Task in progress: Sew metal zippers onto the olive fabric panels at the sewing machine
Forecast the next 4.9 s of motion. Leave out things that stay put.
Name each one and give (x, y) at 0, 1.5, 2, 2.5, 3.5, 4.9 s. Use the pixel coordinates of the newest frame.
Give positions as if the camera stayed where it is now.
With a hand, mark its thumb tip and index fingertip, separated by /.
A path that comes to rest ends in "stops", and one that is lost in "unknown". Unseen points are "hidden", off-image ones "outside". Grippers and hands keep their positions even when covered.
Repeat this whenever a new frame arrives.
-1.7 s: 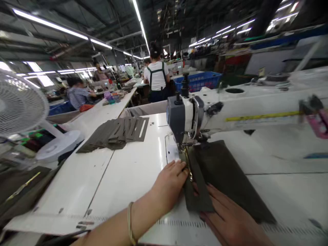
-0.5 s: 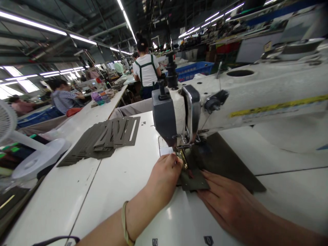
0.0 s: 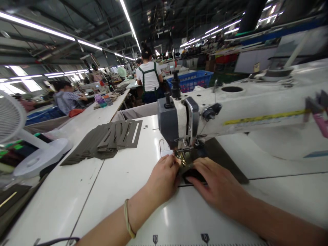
olive fabric panel with metal zipper: (210, 156) (206, 161) (207, 162) (207, 161) (208, 153) (204, 150)
left hand: (178, 174)/(183, 166) (183, 176)/(184, 175) (183, 175)/(184, 174) (180, 181)/(188, 177) (182, 169)/(184, 168) (179, 162)/(180, 164)
right hand: (190, 176)/(189, 173) (192, 158)/(191, 163) (192, 156)/(191, 158) (195, 181)/(188, 178) (194, 169)/(187, 168) (192, 161)/(188, 165)

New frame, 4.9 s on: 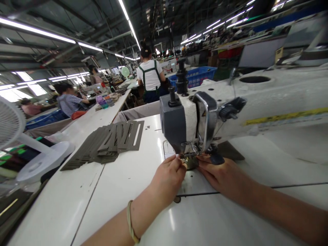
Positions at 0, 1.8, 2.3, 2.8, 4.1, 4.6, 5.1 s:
olive fabric panel with metal zipper: (215, 153) (234, 185) (243, 192) (245, 194) (241, 195) (234, 189) (233, 187)
left hand: (186, 168)/(187, 169) (188, 194)/(192, 200) outside/(269, 211) (189, 177)/(192, 173) (187, 171)/(189, 170) (186, 167)/(186, 169) (183, 167)/(184, 168)

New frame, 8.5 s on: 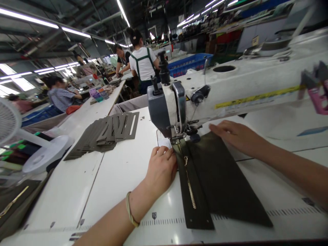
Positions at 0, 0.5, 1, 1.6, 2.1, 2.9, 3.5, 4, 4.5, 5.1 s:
olive fabric panel with metal zipper: (215, 176) (212, 179) (214, 178) (215, 177) (208, 172) (207, 163) (205, 158) (200, 151) (201, 150) (203, 152)
left hand: (176, 161)/(177, 162) (172, 158)/(175, 153) (178, 159)/(182, 154) (178, 157)/(180, 153) (177, 163)/(181, 161) (177, 168)/(181, 164) (177, 162)/(180, 160) (175, 153)/(176, 155) (177, 158)/(180, 155) (179, 170)/(183, 166)
right hand: (210, 129)/(213, 137) (190, 149)/(188, 144) (187, 153)/(179, 147) (187, 152)/(179, 147) (188, 164)/(182, 152) (187, 161)/(181, 155) (186, 156)/(179, 149) (182, 146)/(179, 146) (181, 139)/(185, 142) (191, 176)/(182, 166)

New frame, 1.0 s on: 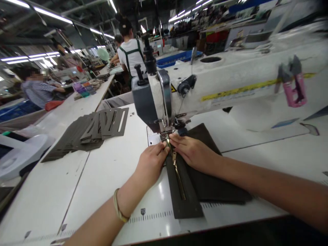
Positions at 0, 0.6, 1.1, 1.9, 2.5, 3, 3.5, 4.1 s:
olive fabric panel with metal zipper: (201, 171) (201, 170) (195, 166) (195, 157) (192, 152) (188, 146) stops
left hand: (167, 154)/(171, 150) (168, 153)/(170, 149) (166, 159)/(170, 156) (166, 164)/(170, 160) (166, 158)/(169, 156) (164, 149)/(165, 151) (166, 154)/(169, 151) (168, 166)/(172, 162)
right hand: (176, 148)/(169, 143) (176, 148)/(168, 143) (177, 159)/(171, 148) (176, 157)/(170, 151) (174, 152)/(168, 145) (171, 142)/(168, 142) (171, 135)/(174, 138) (179, 171)/(171, 161)

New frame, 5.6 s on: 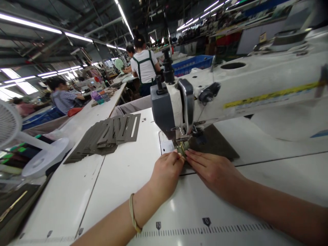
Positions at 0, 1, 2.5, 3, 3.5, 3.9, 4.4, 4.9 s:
olive fabric panel with metal zipper: (208, 146) (205, 139) (230, 155) (218, 168) (224, 163) (223, 164) (223, 163) (219, 159)
left hand: (182, 160)/(184, 161) (177, 154)/(180, 155) (178, 152)/(183, 161) (235, 209)/(241, 192) (184, 160)/(186, 160) (178, 156)/(181, 156) (178, 155)/(181, 155) (177, 151)/(179, 153)
right hand: (197, 163)/(186, 158) (187, 150)/(181, 150) (185, 172)/(187, 183) unknown

